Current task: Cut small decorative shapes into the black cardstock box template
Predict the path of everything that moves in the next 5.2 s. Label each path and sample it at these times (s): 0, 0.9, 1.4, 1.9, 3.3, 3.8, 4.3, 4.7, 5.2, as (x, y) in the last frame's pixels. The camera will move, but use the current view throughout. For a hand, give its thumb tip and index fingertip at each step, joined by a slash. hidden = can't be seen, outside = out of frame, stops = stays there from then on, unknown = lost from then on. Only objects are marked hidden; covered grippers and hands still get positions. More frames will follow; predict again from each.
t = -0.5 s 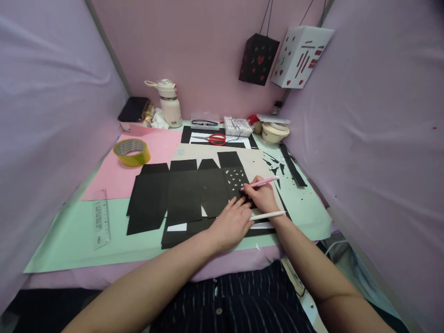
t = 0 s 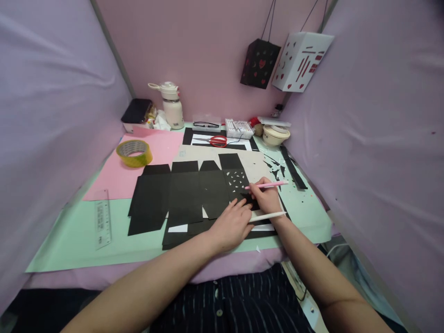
pink craft knife: (267, 185) (266, 186) (259, 186) (278, 186) (293, 173) (283, 176) (272, 179) (262, 182) (262, 167)
white pen: (266, 216) (264, 210) (266, 215) (218, 178) (275, 234) (250, 228) (258, 207) (250, 194) (241, 204)
left hand: (253, 226)/(251, 217) (244, 211)/(244, 216) (244, 213)/(246, 216) (227, 191)/(224, 192) (258, 240)/(260, 233) (254, 233)/(256, 217) (250, 221)/(255, 209) (251, 209)/(244, 219) (246, 201)/(247, 216)
right hand: (251, 183)/(256, 190) (249, 186)/(255, 192) (244, 190)/(250, 193) (264, 176)/(263, 173) (285, 164)/(292, 164) (275, 167)/(276, 170) (267, 172)/(262, 165) (263, 176)/(255, 164) (245, 191)/(237, 187)

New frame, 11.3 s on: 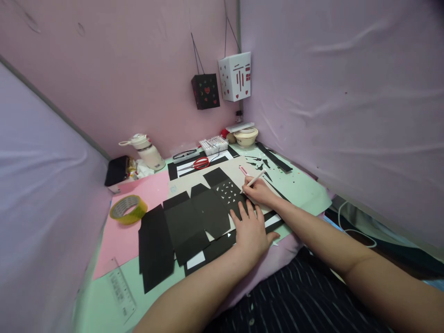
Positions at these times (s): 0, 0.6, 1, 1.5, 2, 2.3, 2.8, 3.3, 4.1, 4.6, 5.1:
pink craft knife: (244, 171) (244, 171) (244, 171) (244, 171) (244, 171) (244, 171) (244, 171) (244, 171) (253, 170) (252, 179) (257, 176)
white pen: (253, 180) (253, 181) (253, 181) (253, 182) (253, 181) (255, 180) (256, 187) (281, 204) (279, 206) (282, 211) (282, 210)
right hand: (246, 188)/(248, 190) (247, 189)/(248, 191) (246, 189)/(248, 192) (245, 190)/(247, 192) (246, 189)/(250, 191) (247, 186)/(250, 189) (250, 182)/(240, 176) (246, 174)/(249, 162) (248, 171)/(249, 173) (244, 184)/(244, 184) (245, 184)/(247, 182)

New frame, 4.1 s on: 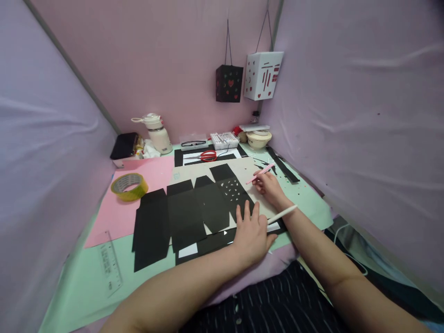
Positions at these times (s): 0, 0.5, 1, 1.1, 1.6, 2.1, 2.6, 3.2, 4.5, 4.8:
pink craft knife: (262, 173) (259, 182) (265, 180) (265, 179) (262, 175) (259, 178) stops
right hand: (256, 173)/(256, 175) (250, 186)/(250, 185) (251, 185)/(252, 184) (252, 185)/(252, 181) (250, 180)/(252, 181) unknown

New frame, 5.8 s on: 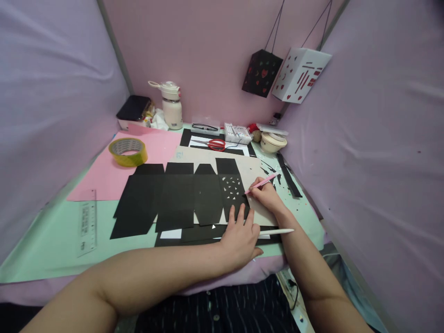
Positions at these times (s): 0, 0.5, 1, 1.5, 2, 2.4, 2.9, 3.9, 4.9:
pink craft knife: (262, 183) (262, 184) (262, 183) (261, 184) (262, 183) (263, 183) (263, 183) (268, 195) (265, 196)

